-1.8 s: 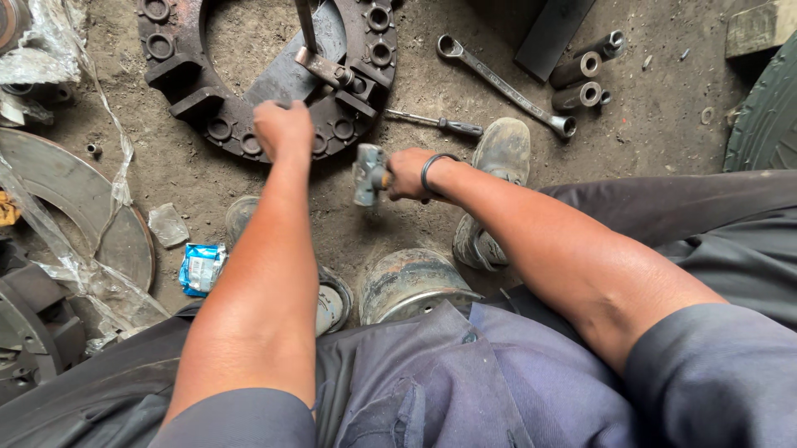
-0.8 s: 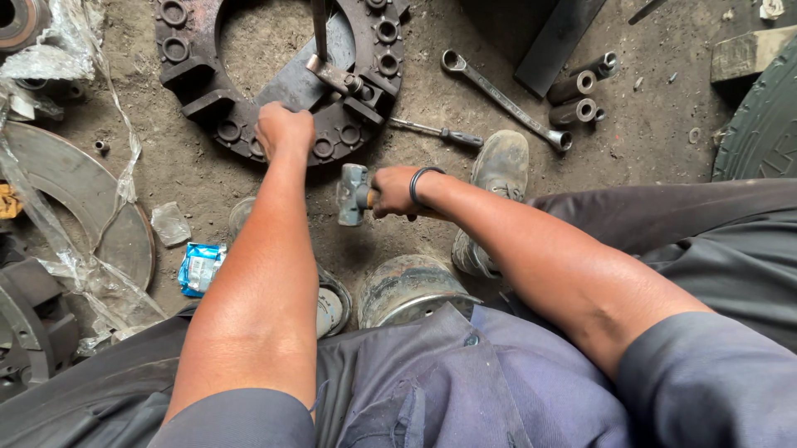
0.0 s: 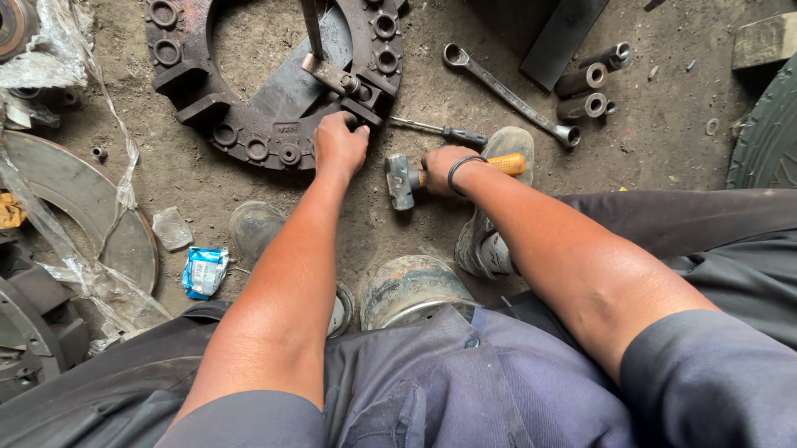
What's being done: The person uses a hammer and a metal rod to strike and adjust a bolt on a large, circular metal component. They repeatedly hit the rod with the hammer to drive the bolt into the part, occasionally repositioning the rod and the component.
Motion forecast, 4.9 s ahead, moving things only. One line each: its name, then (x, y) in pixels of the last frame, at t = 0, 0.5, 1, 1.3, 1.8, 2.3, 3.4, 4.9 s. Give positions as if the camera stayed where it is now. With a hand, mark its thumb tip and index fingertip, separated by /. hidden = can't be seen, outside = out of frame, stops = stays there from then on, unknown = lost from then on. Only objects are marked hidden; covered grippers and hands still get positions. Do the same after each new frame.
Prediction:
small sledge hammer with orange wooden handle: (417, 179) (417, 178) (417, 178) (416, 179) (424, 171) (424, 171) (434, 155) (481, 32)
black-handled screwdriver (metal rod): (440, 129) (440, 129) (440, 129) (440, 129) (421, 126) (441, 92) (384, 40) (408, 58)
left hand: (365, 126)/(356, 119) (363, 119)/(350, 119) (360, 125)/(352, 119) (365, 126)/(354, 125) (341, 118)/(339, 116) (384, 82)/(377, 58) (411, 58)/(406, 57) (428, 76)/(409, 77)
right hand: (435, 184)/(432, 176) (431, 183)/(429, 174) (429, 184)/(427, 174) (428, 182)/(426, 173) (422, 150)/(427, 138) (450, 93)/(469, 83) (454, 168)/(456, 162) (457, 60)/(463, 64)

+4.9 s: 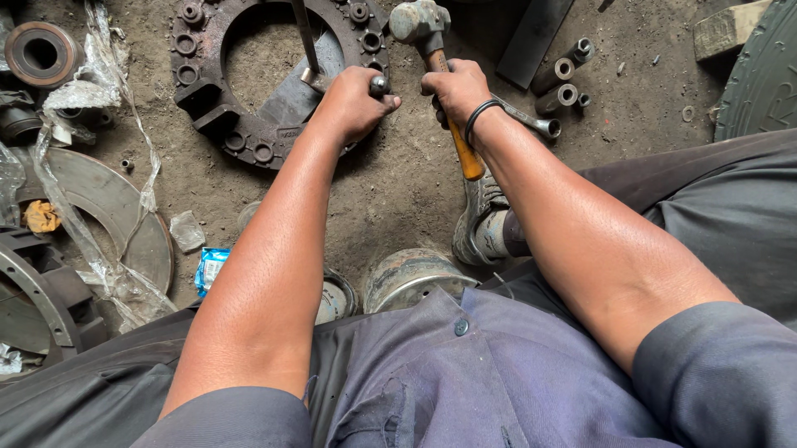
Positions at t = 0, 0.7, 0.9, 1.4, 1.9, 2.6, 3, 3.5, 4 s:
small sledge hammer with orange wooden handle: (436, 57) (437, 49) (420, 65) (406, 104) (445, 121) (413, 135) stops
black-handled screwdriver (metal rod): (377, 86) (380, 91) (381, 100) (340, 83) (293, 64) (324, 110) (325, 113) (325, 114) (313, 62)
left hand: (397, 102)/(380, 103) (397, 108)/(382, 111) (398, 115)/(383, 99) (374, 124)/(377, 114) (328, 62)/(326, 71) (345, 119)/(332, 123) (346, 122)/(333, 128) (342, 123)/(331, 127) (336, 69)/(334, 74)
right hand: (424, 84)/(430, 88) (426, 75)/(436, 76) (416, 94)/(428, 81) (421, 132)/(431, 123) (438, 142)/(451, 146) (414, 158)/(428, 151) stops

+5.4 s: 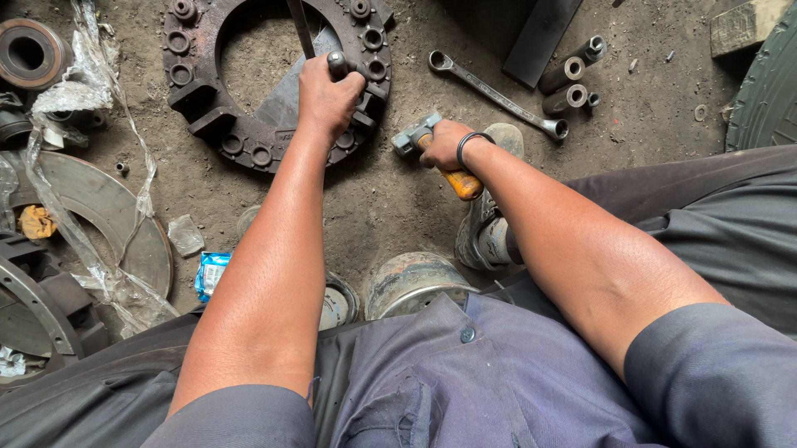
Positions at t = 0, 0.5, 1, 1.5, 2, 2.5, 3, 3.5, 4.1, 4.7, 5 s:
small sledge hammer with orange wooden handle: (425, 142) (425, 141) (425, 142) (425, 142) (425, 141) (428, 142) (426, 142) (426, 143) (426, 144) (441, 73) (397, 68)
left hand: (355, 78)/(358, 84) (356, 80)/(354, 82) (360, 84)/(355, 86) (358, 82)/(352, 85) (359, 82)/(355, 85) (346, 80)/(340, 85) (349, 74)/(346, 76) (349, 76)/(347, 79) (354, 80)/(352, 80) (365, 76)/(360, 82) (367, 82)/(368, 85)
right hand: (426, 164)/(441, 152) (426, 164)/(440, 152) (426, 164)/(441, 153) (426, 164)/(441, 154) (427, 164)/(441, 153) (429, 166)/(442, 153) (428, 165)/(442, 153) (428, 166)/(441, 153) (429, 166)/(443, 154) (416, 48)/(417, 51) (390, 89)/(388, 79)

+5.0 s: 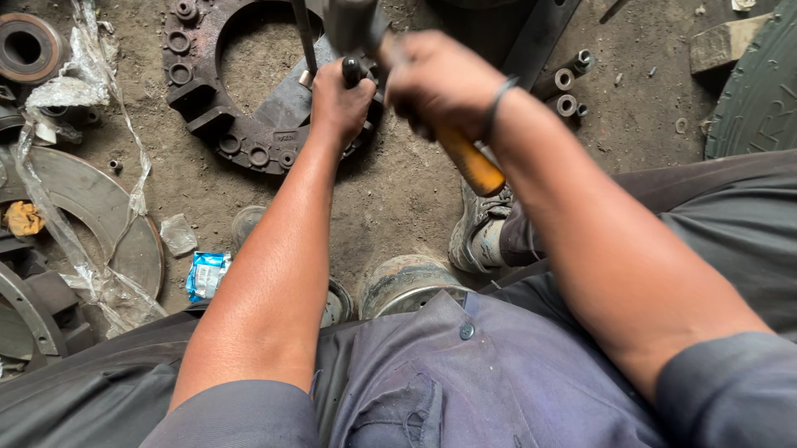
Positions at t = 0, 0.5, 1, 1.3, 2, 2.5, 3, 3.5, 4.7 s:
small sledge hammer with orange wooden handle: (398, 75) (417, 101) (414, 160) stops
black-handled screwdriver (metal rod): (351, 72) (298, 70) (331, 137) (331, 137) (314, 81) (333, 137) stops
left hand: (365, 89)/(366, 91) (324, 74)/(325, 77) (349, 148)/(347, 144) (350, 145)/(349, 139) (338, 90)/(336, 91) (352, 140)/(347, 141) (351, 136)/(349, 139) (343, 135)/(347, 141) (348, 139)/(341, 135)
right hand: (391, 94)/(390, 85) (407, 118)/(412, 125) (407, 160)/(408, 165) (404, 155)/(408, 156) stops

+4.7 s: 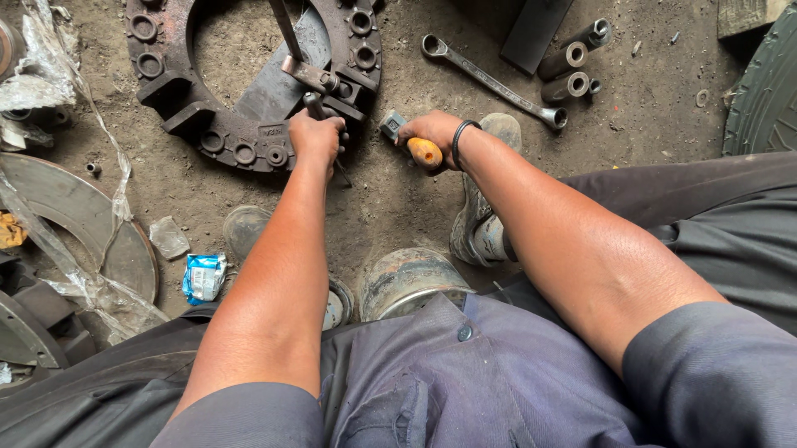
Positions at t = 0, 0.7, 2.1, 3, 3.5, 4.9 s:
small sledge hammer with orange wooden handle: (408, 139) (409, 139) (407, 141) (346, 169) (345, 167) (358, 179)
black-handled screwdriver (metal rod): (320, 118) (325, 109) (319, 122) (245, 157) (241, 156) (255, 115)
left hand: (342, 121)/(334, 117) (341, 120)/(330, 118) (341, 124)/(335, 118) (246, 142)/(239, 147) (250, 142)/(249, 149) (276, 126)/(271, 131)
right hand: (399, 139)/(406, 139) (398, 138)/(404, 138) (398, 140)/(406, 142) (367, 190)/(362, 167) (369, 189)/(364, 178) (390, 193)/(377, 182)

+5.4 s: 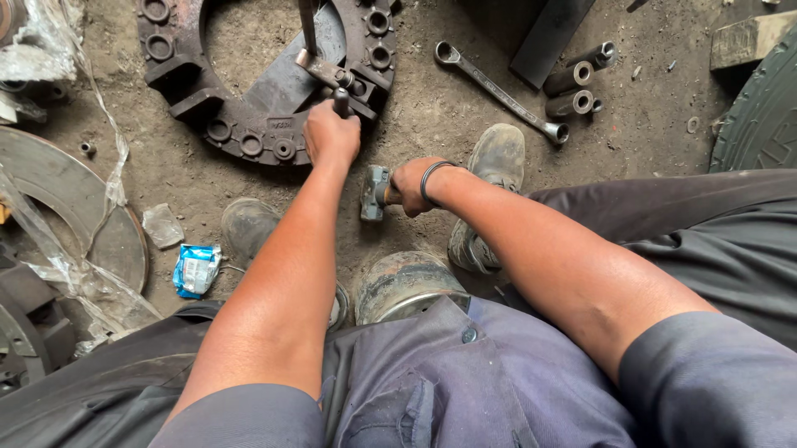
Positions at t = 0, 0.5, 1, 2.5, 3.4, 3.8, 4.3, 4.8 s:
black-handled screwdriver (metal rod): (341, 106) (347, 108) (342, 107) (344, 92) (338, 129) stops
left hand: (354, 118)/(348, 112) (355, 121)/(350, 110) (356, 123)/(352, 113) (348, 111)/(346, 106) (349, 107)/(349, 114) (355, 103)/(353, 111) (351, 94)/(344, 104) (351, 104)/(348, 110)

